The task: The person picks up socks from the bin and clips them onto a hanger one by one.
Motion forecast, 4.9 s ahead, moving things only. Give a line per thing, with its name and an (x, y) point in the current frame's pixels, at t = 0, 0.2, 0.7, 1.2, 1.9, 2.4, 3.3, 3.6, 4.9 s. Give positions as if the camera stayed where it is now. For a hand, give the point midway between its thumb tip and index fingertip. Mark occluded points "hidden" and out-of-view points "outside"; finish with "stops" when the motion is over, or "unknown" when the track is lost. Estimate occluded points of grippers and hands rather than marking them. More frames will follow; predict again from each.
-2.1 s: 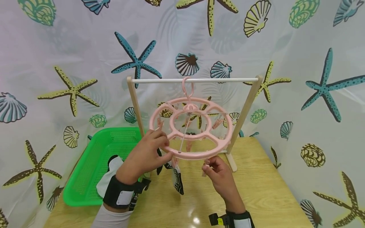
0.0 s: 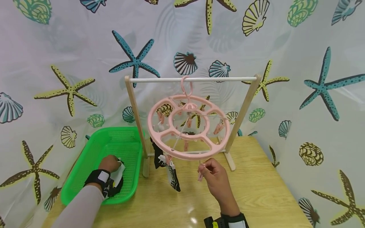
white sock: (117, 175) (117, 176) (121, 171) (143, 173) (182, 188) (190, 191) (192, 186) (192, 187) (171, 175)
left hand: (123, 161) (120, 163) (125, 151) (148, 158) (187, 172) (193, 173) (187, 165) (195, 159) (178, 151)

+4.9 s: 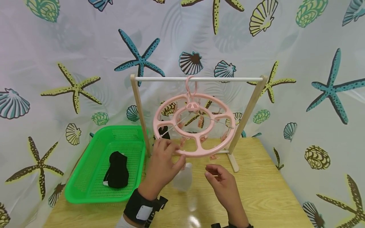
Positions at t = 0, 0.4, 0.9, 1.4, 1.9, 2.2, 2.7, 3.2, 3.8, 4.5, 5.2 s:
plain black sock: (118, 170) (118, 170) (118, 170) (118, 170) (118, 170) (118, 170) (118, 170) (118, 170) (122, 173) (122, 172) (124, 178)
left hand: (182, 151) (179, 151) (174, 150) (173, 150) (174, 150) (173, 150) (147, 140) (131, 143) (125, 155) (121, 154) (123, 163)
right hand: (205, 166) (220, 159) (208, 156) (206, 161) stops

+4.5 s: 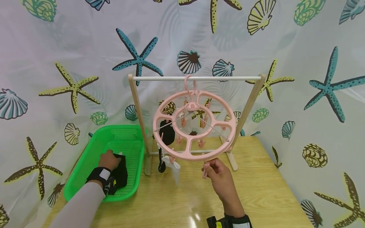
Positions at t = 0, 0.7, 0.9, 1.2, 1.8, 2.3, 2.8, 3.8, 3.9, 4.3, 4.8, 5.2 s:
plain black sock: (121, 172) (122, 177) (123, 177) (124, 175) (125, 171) (141, 161) (164, 190) (195, 184) (195, 186) (193, 186) stops
left hand: (120, 154) (122, 162) (122, 162) (125, 159) (133, 148) (147, 153) (172, 170) (194, 170) (194, 170) (193, 169) (187, 164) (193, 157)
right hand: (204, 163) (204, 163) (204, 163) (204, 163) (203, 163) (201, 163) (199, 164) (198, 165) (197, 165) (197, 164) stops

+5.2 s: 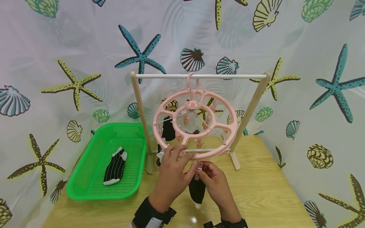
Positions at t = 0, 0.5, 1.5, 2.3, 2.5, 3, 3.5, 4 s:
plain black sock: (197, 189) (195, 188) (180, 181) stops
left hand: (195, 156) (194, 156) (184, 155) (179, 152) (178, 152) (178, 151) (173, 150) (146, 142)
right hand: (197, 164) (196, 164) (215, 164) (205, 158) (205, 161) (206, 166) stops

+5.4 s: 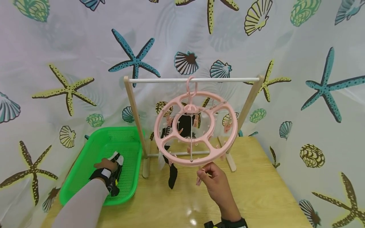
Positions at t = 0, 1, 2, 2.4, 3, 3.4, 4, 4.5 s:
black sock with white stripes: (116, 168) (125, 165) (155, 187) (177, 194) (192, 196) stops
left hand: (115, 161) (129, 157) (154, 178) (178, 185) (195, 182) stops

